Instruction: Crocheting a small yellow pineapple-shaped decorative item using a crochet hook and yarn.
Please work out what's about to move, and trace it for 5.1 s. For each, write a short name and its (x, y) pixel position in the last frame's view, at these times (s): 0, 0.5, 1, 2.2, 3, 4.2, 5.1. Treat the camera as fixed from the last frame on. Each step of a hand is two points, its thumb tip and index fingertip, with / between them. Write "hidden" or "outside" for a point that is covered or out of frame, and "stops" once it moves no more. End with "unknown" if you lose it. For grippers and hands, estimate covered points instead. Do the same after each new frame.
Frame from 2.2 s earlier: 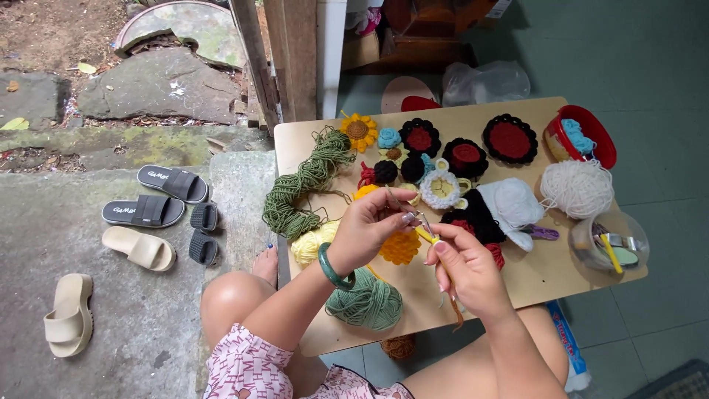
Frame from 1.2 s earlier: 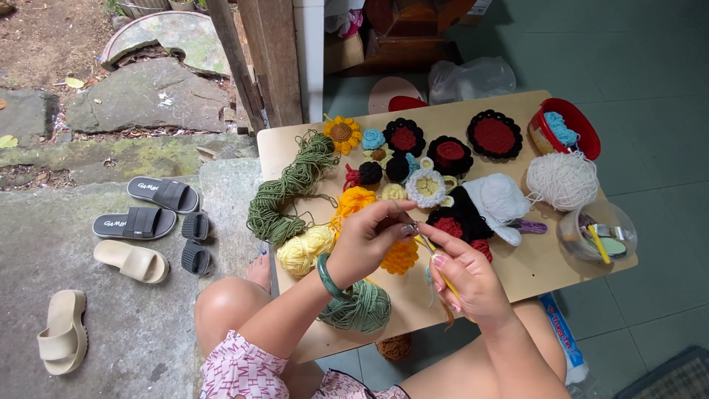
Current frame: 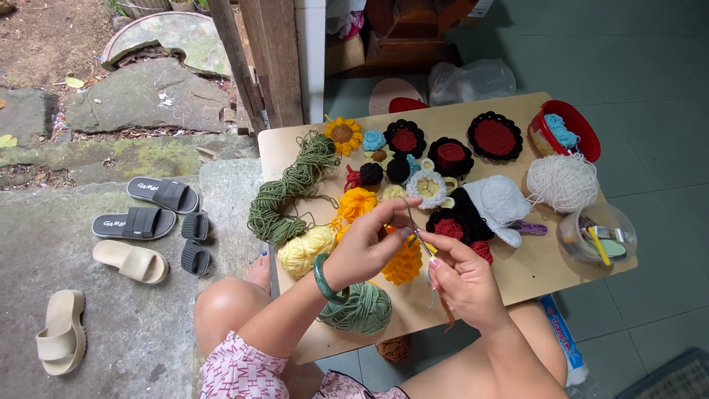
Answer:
yellow-orange crocheted pineapple piece: (401, 262) (395, 262) (392, 258) (414, 274) (400, 267) (390, 271) (392, 265)
left hand: (403, 231)/(420, 202) (414, 240)/(423, 214) (384, 206)/(364, 206) (422, 250)/(425, 230) (417, 250)/(421, 234) (410, 239)/(419, 225) (409, 236)/(420, 231)

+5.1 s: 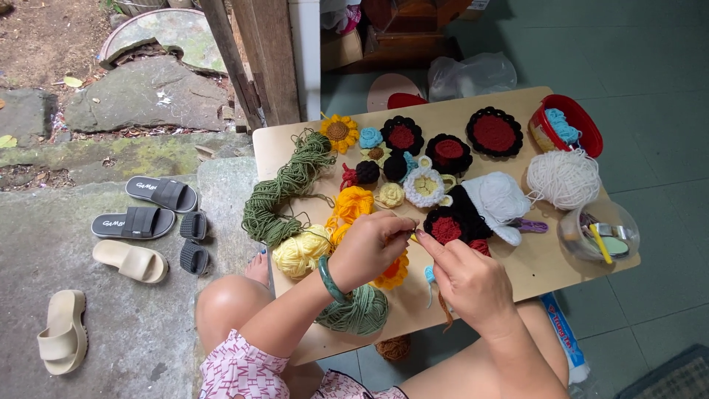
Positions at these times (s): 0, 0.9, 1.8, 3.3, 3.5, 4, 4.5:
yellow-orange crocheted pineapple piece: (388, 265) (401, 260) (379, 254) (387, 266) (386, 269) (391, 265) (389, 262)
left hand: (405, 236)/(416, 230) (416, 230)/(418, 214) (400, 226)/(406, 212) (408, 238)/(421, 226) stops
right hand: (442, 257)/(421, 234) (428, 242)/(422, 222) (434, 250)/(413, 229) (433, 259)/(432, 247) (433, 261)/(432, 249) (429, 263)/(424, 238) (431, 264)/(421, 238)

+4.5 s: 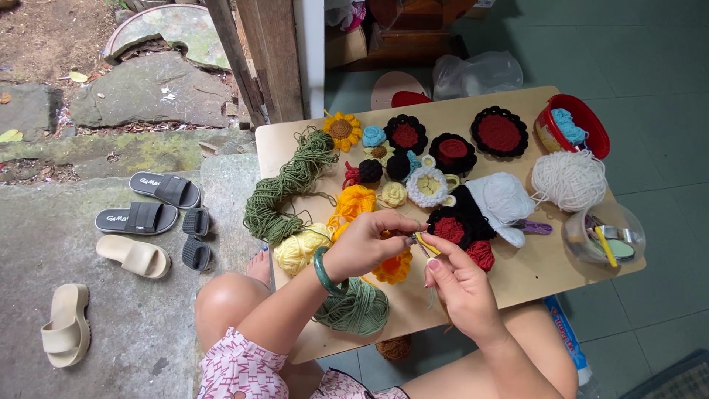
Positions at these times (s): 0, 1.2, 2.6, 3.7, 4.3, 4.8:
yellow-orange crocheted pineapple piece: (391, 262) (379, 271) (379, 273) (397, 269) (399, 267) (393, 262)
left hand: (411, 241)/(425, 229) (401, 247)/(416, 235) (401, 250)/(416, 245) (419, 245)/(423, 243) (420, 243)/(426, 238) (423, 242)/(425, 230)
right hand: (433, 264)/(423, 237) (437, 264)/(425, 256) (435, 265)/(428, 259) (433, 245)/(437, 257) (435, 241)/(440, 253) (434, 245)/(426, 242)

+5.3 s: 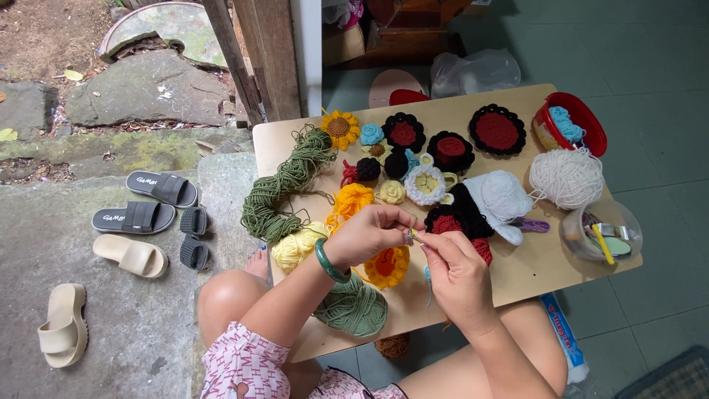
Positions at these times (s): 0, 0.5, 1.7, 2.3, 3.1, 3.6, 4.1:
left hand: (413, 239)/(422, 226) (409, 243)/(419, 232) (412, 240)/(421, 234) (404, 242)/(416, 241) (410, 249)/(418, 242) (415, 251)/(424, 242) (418, 251)/(428, 229)
right hand: (426, 244)/(417, 238) (429, 251)/(415, 241) (434, 251)/(425, 244) (432, 258)/(428, 261) (422, 249)/(441, 269) (434, 244)/(433, 268) (436, 255)/(427, 231)

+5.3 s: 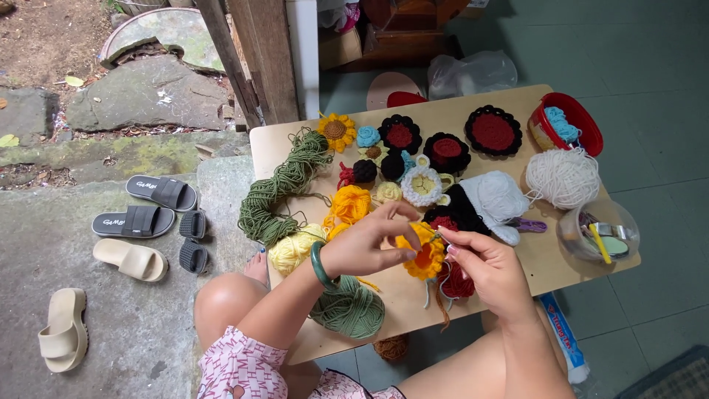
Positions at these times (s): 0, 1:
yellow-handled crochet hook: (454, 254) (441, 266)
yellow-orange crocheted pineapple piece: (421, 250) (401, 246)
left hand: (411, 251)/(415, 241) (422, 249)/(438, 232)
right hand: (449, 249)/(443, 228) (434, 248)/(433, 233)

